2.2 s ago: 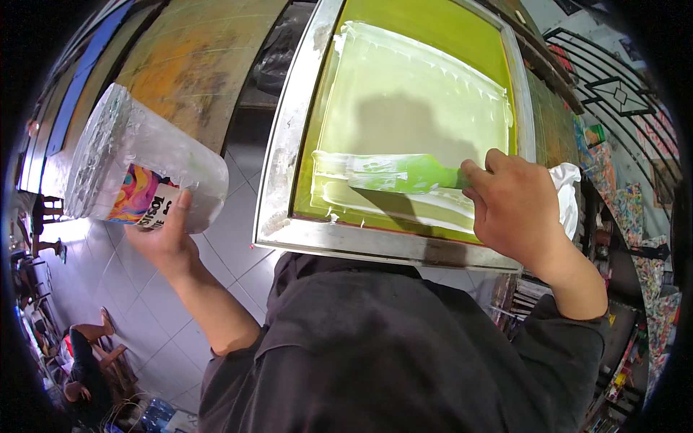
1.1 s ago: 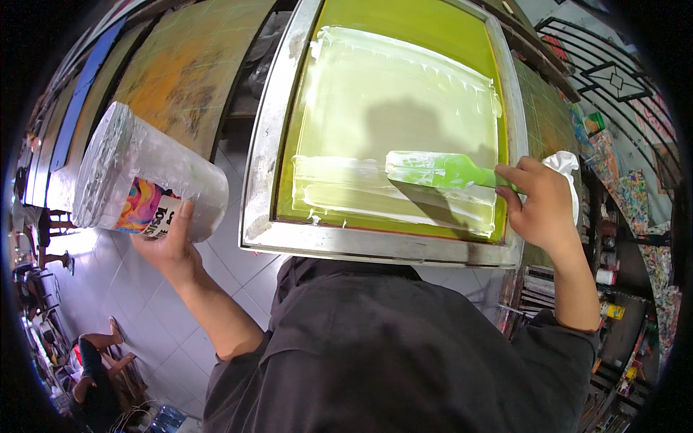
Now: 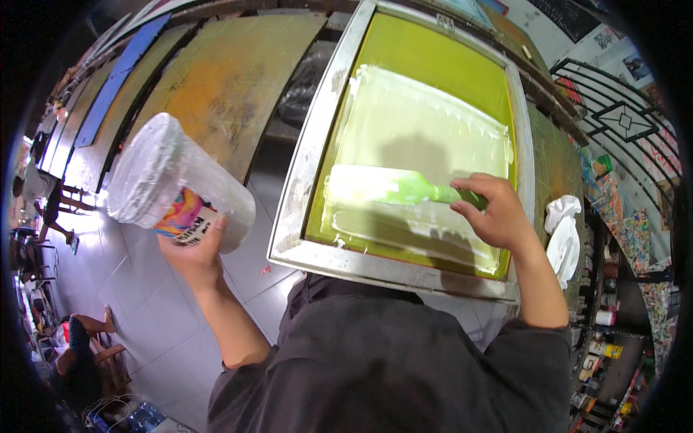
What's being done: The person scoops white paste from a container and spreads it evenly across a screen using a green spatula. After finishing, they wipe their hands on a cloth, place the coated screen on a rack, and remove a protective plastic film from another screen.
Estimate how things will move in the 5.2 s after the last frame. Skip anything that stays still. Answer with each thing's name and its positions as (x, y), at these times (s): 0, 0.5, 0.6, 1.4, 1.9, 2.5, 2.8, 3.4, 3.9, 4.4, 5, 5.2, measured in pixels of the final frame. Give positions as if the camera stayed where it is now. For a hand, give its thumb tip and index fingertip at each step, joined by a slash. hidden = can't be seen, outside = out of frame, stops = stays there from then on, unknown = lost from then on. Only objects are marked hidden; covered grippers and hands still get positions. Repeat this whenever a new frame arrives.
white plastic paste tub with colorful label: (182, 189) (267, 143) (271, 142) (287, 140) (295, 142) (193, 186) (162, 196) (170, 190) stops
green plastic spatula: (403, 187) (449, 128) (450, 129) (439, 161) (454, 188) (466, 222) (503, 253) (541, 272) (530, 277) (514, 276) (489, 268) (481, 265)
left hand: (219, 216)/(179, 200) (297, 198)/(232, 145) (301, 199)/(234, 142) (304, 194)/(240, 138) (309, 194)/(250, 140) (220, 220)/(185, 200) (179, 222)/(160, 205) (184, 204)/(159, 191) (183, 211)/(160, 194) stops
right hand: (455, 205)/(459, 187) (526, 167)/(528, 150) (531, 162)/(531, 146) (534, 181)/(525, 163) (546, 196)/(541, 178) (508, 247)/(507, 229) (542, 272)/(542, 256) (570, 289)/(569, 274) (561, 293)/(560, 278) (550, 296)/(548, 281) (530, 293)/(529, 275) (522, 292)/(521, 273)

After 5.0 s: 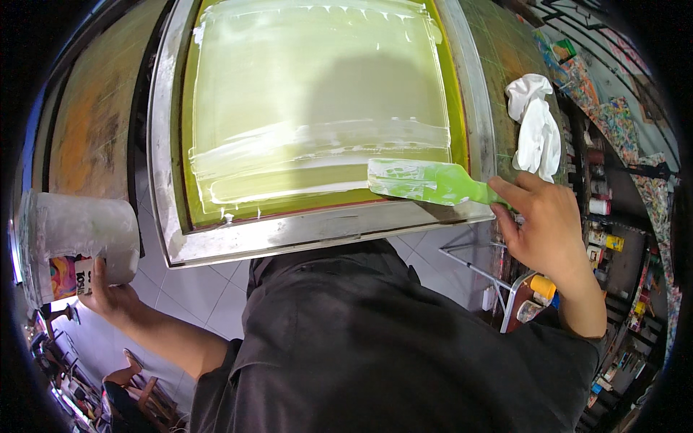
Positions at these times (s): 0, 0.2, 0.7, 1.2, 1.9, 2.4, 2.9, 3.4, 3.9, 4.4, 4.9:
white plastic paste tub with colorful label: (79, 247) (78, 248) (74, 237) (72, 229) (75, 241) (79, 273) (88, 215) (100, 204) (94, 202) (116, 198) (117, 198)
green plastic spatula: (439, 183) (423, 183) (376, 189) (317, 197) (260, 190) (278, 157) (247, 26) (270, 44) (321, 110) outside outside
left hand: (96, 261)/(80, 251) (94, 261)/(78, 251) (91, 256)/(73, 250) (86, 251)/(70, 244) (94, 262)/(72, 254) (107, 289)/(82, 291) (147, 248)/(74, 238) (158, 241)/(68, 230) (156, 243)/(70, 225) (164, 250)/(76, 224) (162, 260)/(81, 218)
right hand: (506, 209)/(500, 184) (493, 211)/(486, 184) (458, 220)/(446, 188) (402, 234)/(387, 199) (327, 216)/(335, 195) (348, 165)/(341, 139) (459, 22)/outside (499, 7)/outside (521, 48)/(494, 21) unknown

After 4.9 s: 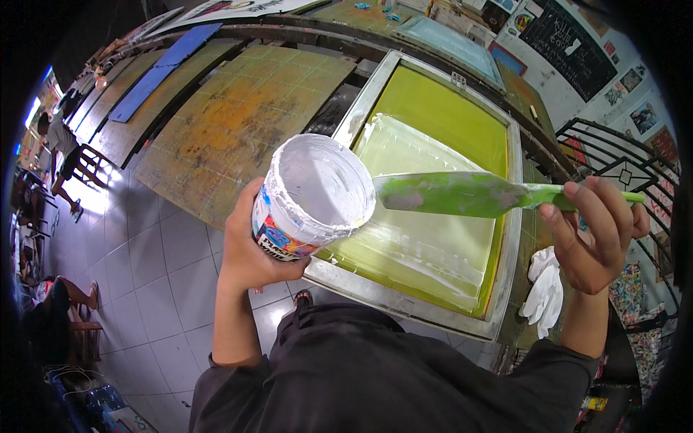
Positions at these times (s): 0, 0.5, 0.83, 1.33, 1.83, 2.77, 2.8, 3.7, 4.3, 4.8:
white plastic paste tub with colorful label: (313, 198) (240, 192) (222, 196) (223, 187) (218, 193) (219, 181) (219, 182) (220, 173) (261, 177) (299, 213)
green plastic spatula: (487, 195) (483, 225) (512, 304) (508, 309) (491, 293) (445, 271) (443, 270) (378, 238) (430, 164) (438, 193)
left hand: (305, 253)/(274, 181) (256, 247)/(223, 206) (226, 231)/(200, 192) (227, 221)/(202, 183) (220, 231)/(196, 192) (221, 227)/(203, 191) (221, 226)/(204, 190) (230, 218)/(216, 186) (274, 240)/(254, 184) (287, 283)/(278, 200)
right hand: (556, 211)/(544, 206) (528, 252)/(524, 234) (539, 322)/(543, 309) (534, 324)/(538, 314) (518, 309)/(522, 297) (481, 291)/(484, 279) (479, 290)/(482, 279) (417, 254)/(418, 247) (482, 196)/(485, 177) (512, 185)/(509, 183)

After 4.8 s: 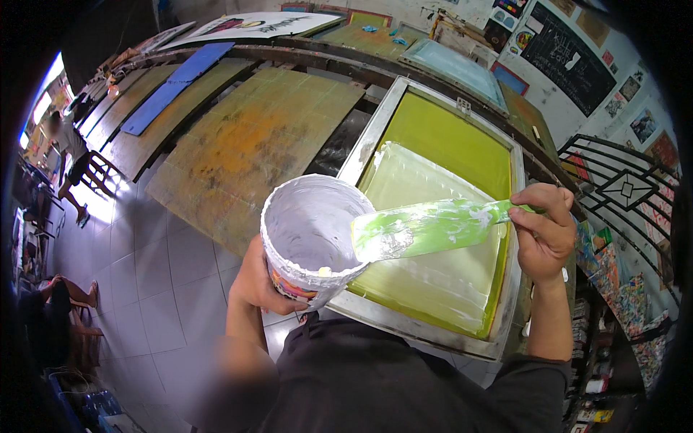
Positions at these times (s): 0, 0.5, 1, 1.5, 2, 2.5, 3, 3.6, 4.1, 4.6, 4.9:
white plastic paste tub with colorful label: (315, 240) (337, 247) (340, 242) (339, 246) (212, 220) (181, 233) (180, 231) (176, 239) (175, 239) (181, 237) (181, 236)
green plastic spatula: (446, 224) (475, 233) (487, 251) (483, 236) (457, 249) (391, 290) (389, 300) (392, 299) (384, 299) (385, 301) (395, 293)
left hand: (302, 306)/(295, 228) (317, 310)/(319, 226) (314, 306)/(320, 223) (322, 306)/(316, 225) (228, 268)/(195, 235) (183, 274)/(180, 247) (181, 270)/(182, 240) (180, 279)/(181, 249) (178, 278)/(178, 251) (185, 276)/(184, 247) (184, 275)/(185, 248)
right hand: (516, 216)/(512, 214) (544, 221)/(540, 220) (561, 247)/(560, 235) (543, 229)/(543, 226) (499, 277)/(500, 259) (433, 313)/(428, 295) (436, 320)/(427, 297) (436, 316)/(430, 297) (435, 313)/(423, 293) (431, 309)/(423, 293) (442, 305)/(435, 286)

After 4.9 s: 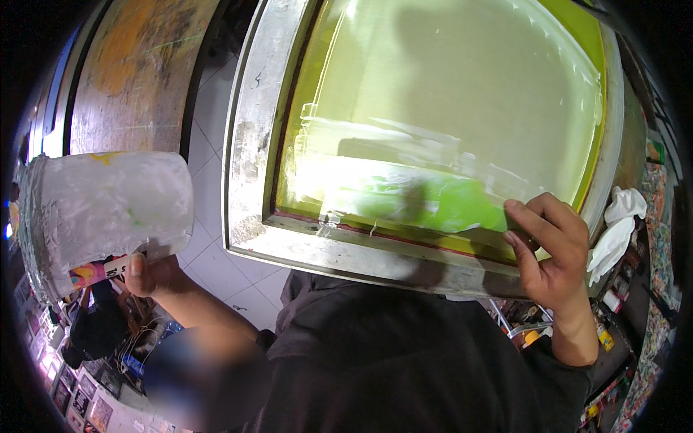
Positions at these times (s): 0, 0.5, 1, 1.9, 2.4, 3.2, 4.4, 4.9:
white plastic paste tub with colorful label: (106, 218) (105, 217) (110, 220) (114, 153) hidden hidden (65, 277) (97, 130)
green plastic spatula: (433, 201) (453, 227) (449, 199) (537, 117) hidden hidden hidden hidden
left hand: (131, 262)/(121, 219) (132, 258)/(120, 218) (134, 261)/(124, 220) (213, 194)/(117, 176) unknown
right hand: (514, 238)/(511, 207) (526, 261)/(524, 235) (517, 244)/(519, 214) (584, 223)/(600, 183) unknown

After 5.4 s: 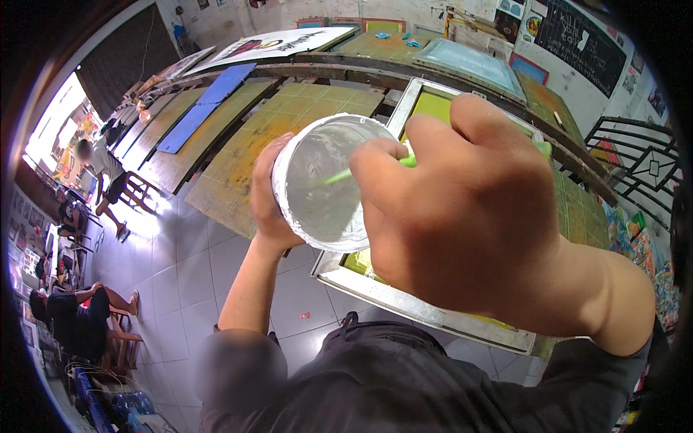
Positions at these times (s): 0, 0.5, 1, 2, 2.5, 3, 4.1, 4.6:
white plastic paste tub with colorful label: (330, 182) (318, 228) outside hidden hidden hidden hidden hidden
green plastic spatula: (346, 174) outside outside outside hidden hidden hidden hidden
left hand: (342, 199)/(285, 143) (314, 254)/(251, 209) outside outside unknown
right hand: (400, 197)/(404, 190) (367, 203)/(374, 196) outside unknown

